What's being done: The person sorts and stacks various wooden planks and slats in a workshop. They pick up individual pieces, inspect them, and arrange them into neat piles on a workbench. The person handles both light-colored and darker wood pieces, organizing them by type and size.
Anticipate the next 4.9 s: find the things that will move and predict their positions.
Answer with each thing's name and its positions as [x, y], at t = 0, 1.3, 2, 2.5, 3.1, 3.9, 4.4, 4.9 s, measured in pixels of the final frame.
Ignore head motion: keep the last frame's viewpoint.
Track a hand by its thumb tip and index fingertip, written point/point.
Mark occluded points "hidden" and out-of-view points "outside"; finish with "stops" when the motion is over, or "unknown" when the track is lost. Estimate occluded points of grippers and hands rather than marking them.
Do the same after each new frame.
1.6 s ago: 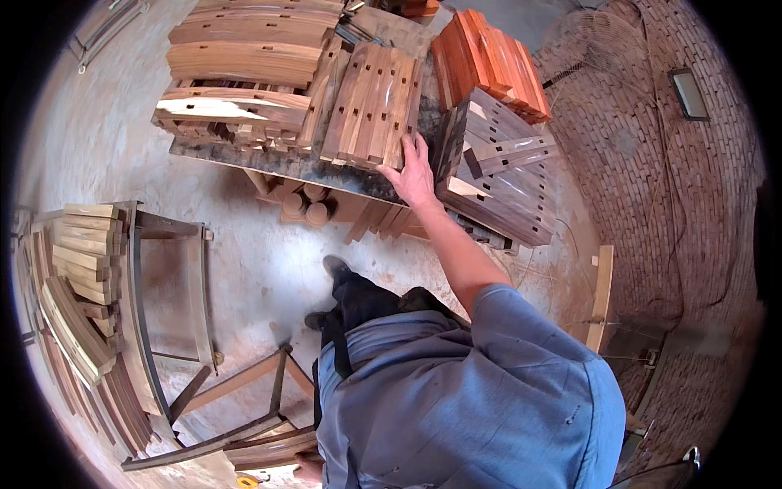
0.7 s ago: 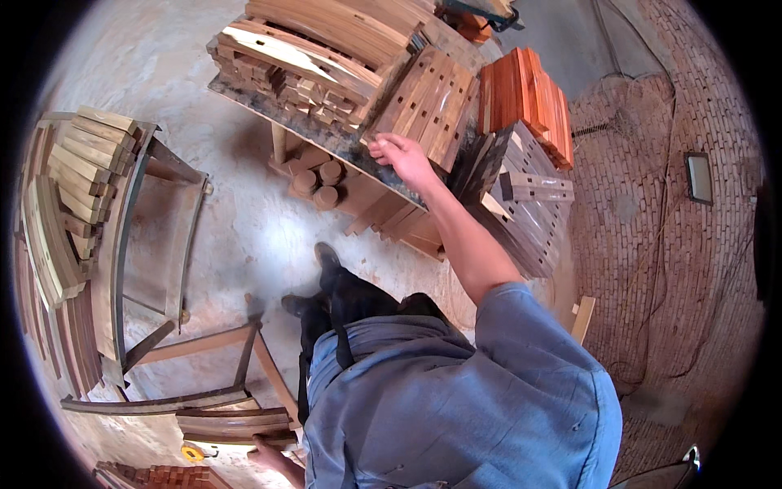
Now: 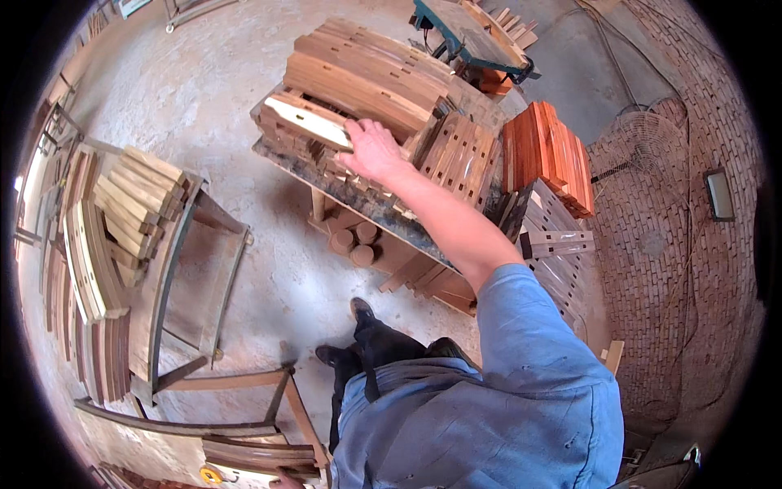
cream-faced and brown slat pair: [318, 123] [377, 25] [347, 33] [368, 15] hidden hidden hidden [381, 37]
brown mortised slat: [259, 445] [259, 445] [259, 445] [259, 445] [259, 445] [249, 438] [218, 397] [246, 278]
left hand: [273, 465]/[275, 476] [285, 453]/[283, 464] [300, 479]/[301, 483] [293, 469]/[294, 479] [287, 461]/[280, 479] [289, 465]/[279, 472] [287, 466]/[277, 473] [280, 465]/[275, 479]
right hand: [343, 157]/[352, 124] [404, 49]/[410, 29] [385, 56]/[388, 38] [389, 19]/[388, 6] [314, 437]/[305, 422] [297, 434]/[297, 421] [284, 381]/[261, 361] [330, 274]/[318, 247]

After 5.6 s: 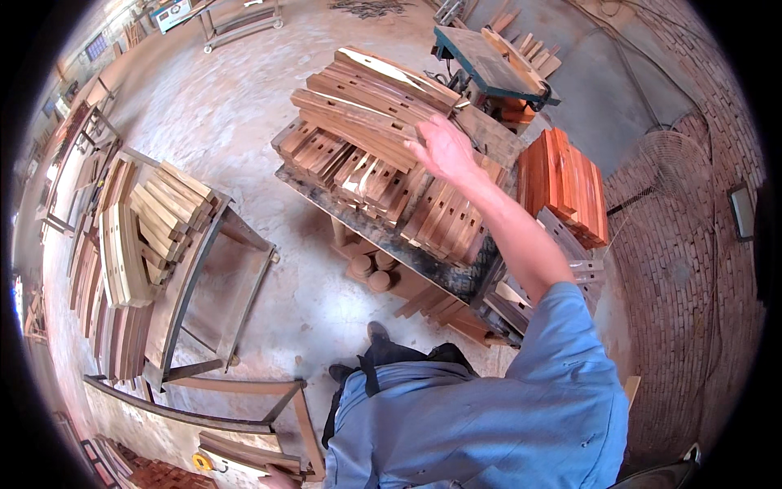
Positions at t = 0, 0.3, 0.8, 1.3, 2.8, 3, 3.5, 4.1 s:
cream-faced mortised slat: [242, 465] [242, 466] [226, 444] [207, 412] [383, 74] [388, 73] [363, 61] [398, 84]
cream-faced slat with orange-brown side: hidden hidden hidden [238, 457] hidden hidden [241, 442] [230, 414]
pair of brown slats with cream streaks: hidden hidden hidden [237, 470] [250, 461] [247, 459] [239, 453] [224, 426]
left hand: [270, 464]/[268, 477] [267, 465]/[261, 475] [275, 472]/[270, 485] [233, 427]/[232, 420] [263, 467]/[258, 474] [283, 469]/[274, 485] [274, 447]/[261, 470] [257, 428]/[237, 435]
right hand: [412, 145]/[426, 135] [403, 140]/[418, 129] [364, 161]/[374, 149] [286, 402]/[272, 386] [420, 106]/[433, 79] [421, 102]/[426, 86] [384, 76]/[384, 60] [281, 400]/[266, 383]

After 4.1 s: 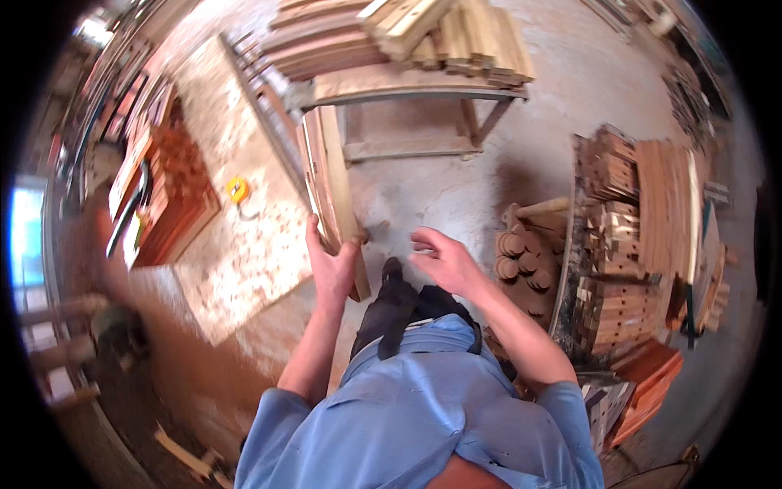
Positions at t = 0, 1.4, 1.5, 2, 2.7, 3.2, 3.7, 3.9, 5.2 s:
cream-faced slat with orange-brown side: [343, 202] [556, 214] [559, 215] [549, 220] [579, 219] [637, 248] [690, 209] [688, 214] [686, 219]
pair of brown slats with cream streaks: [323, 202] [519, 203] [509, 199] [516, 202] [555, 205] [590, 197] [619, 173] [627, 170] [667, 207]
left hand: [352, 241]/[319, 220] [515, 228]/[510, 200] [506, 224]/[500, 198] [513, 230]/[506, 201] [551, 229]/[548, 198] [589, 217]/[583, 191] [618, 187]/[615, 170] [630, 180]/[628, 169] [659, 153]/[670, 130]
right hand: [417, 256]/[419, 230] [545, 217]/[533, 212] [553, 215]/[540, 216] [548, 219]/[542, 215] [586, 215]/[573, 207] [650, 240]/[641, 220] [682, 224]/[687, 222] [682, 210]/[690, 212] [675, 281]/[681, 291]

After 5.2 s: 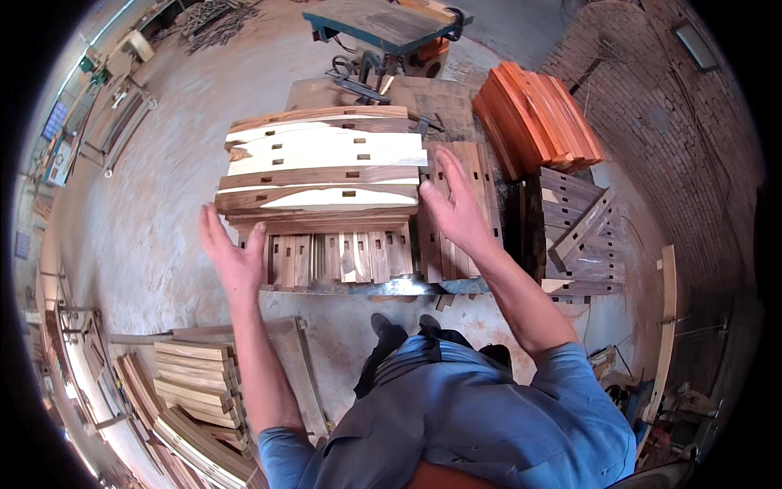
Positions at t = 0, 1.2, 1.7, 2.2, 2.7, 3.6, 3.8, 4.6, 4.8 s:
cream-faced and brown slat pair: [318, 122] [320, 125] [324, 119] [334, 123] stops
pair of brown slats with cream streaks: [318, 189] [321, 195] [341, 194] stops
left hand: [249, 223]/[210, 205] [218, 141]/[226, 132] [214, 141]/[218, 131] [219, 289]/[224, 281] [449, 289]/[436, 259] [441, 300]/[421, 280] [435, 312]/[413, 295] [418, 270]/[401, 259] [413, 280]/[395, 269]
right hand: [425, 186]/[436, 154] [401, 102]/[396, 103] [391, 114]/[404, 106] [446, 326]/[440, 323] [512, 334]/[504, 331] [593, 464]/[594, 465] [568, 484]/outside [535, 352]/[529, 341] [541, 349]/[535, 335]

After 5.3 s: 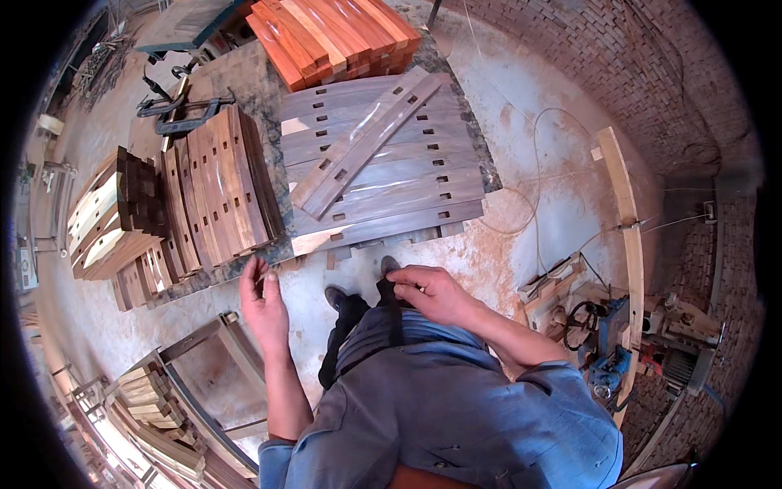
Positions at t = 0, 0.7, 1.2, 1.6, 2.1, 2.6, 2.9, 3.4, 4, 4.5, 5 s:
dark mortised slat: [360, 137] [373, 117] [364, 155] [329, 189] [333, 201] [289, 213] [301, 212] [305, 198] [288, 228] [289, 233] [90, 248]
dark mortised slat with pale corner: [374, 148] [390, 127] [384, 159] [352, 186] [361, 194] [411, 173] [428, 169] [439, 167] [430, 155] [421, 172] [431, 175]
left hand: [270, 276]/[254, 260] [346, 183]/[314, 149] [343, 198]/[357, 196] [303, 249]/[360, 236] [357, 277]/[358, 243] [332, 274]/[324, 249] [341, 276]/[323, 248] [331, 280]/[305, 256] [318, 297]/[303, 282] [319, 301]/[302, 290] [122, 296]/[113, 295]
right hand: [397, 291]/[390, 279] [428, 271]/[419, 258] [425, 236]/[414, 224] [387, 217]/[374, 202] [350, 226]/[342, 199] [425, 161]/[396, 176] [434, 156]/[413, 171] [443, 176]/[436, 179] [431, 183]/[421, 168] [420, 188]/[417, 185] [430, 192]/[428, 189]

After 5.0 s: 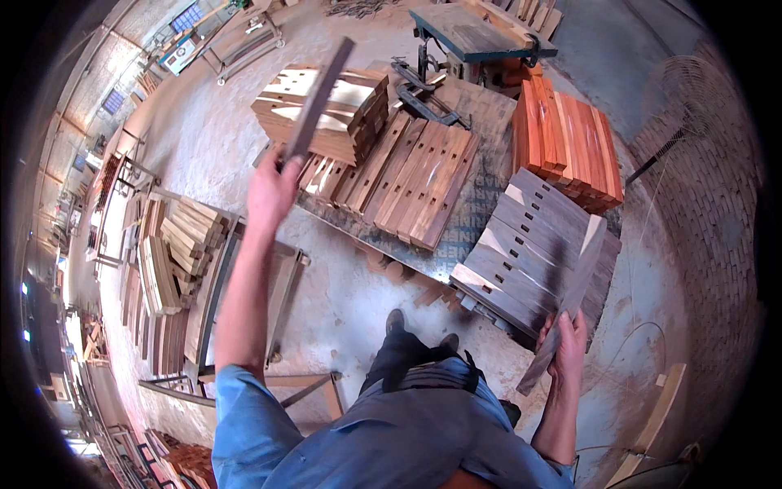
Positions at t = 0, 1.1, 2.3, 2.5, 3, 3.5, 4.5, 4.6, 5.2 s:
dark mortised slat: [314, 108] [280, 89] stops
dark mortised slat with pale corner: [569, 303] [524, 272] [466, 205] [446, 171] [446, 158] [433, 163] [437, 158] [437, 159] [425, 166]
left hand: [298, 162]/[286, 152] [306, 137]/[305, 123] [422, 246]/[416, 223] [406, 201]/[402, 183] [415, 174]/[410, 161] [412, 219]/[411, 206] [389, 190]/[389, 167] [392, 187]/[390, 166] [401, 169]/[403, 187]
right hand: [563, 312]/[561, 310] [533, 273]/[516, 273] [468, 235]/[463, 233] [509, 271]/[504, 263] [587, 361]/[590, 353] [588, 358]/[590, 354] [588, 357]/[583, 355] [588, 358]/[583, 356] [585, 374]/[578, 372]

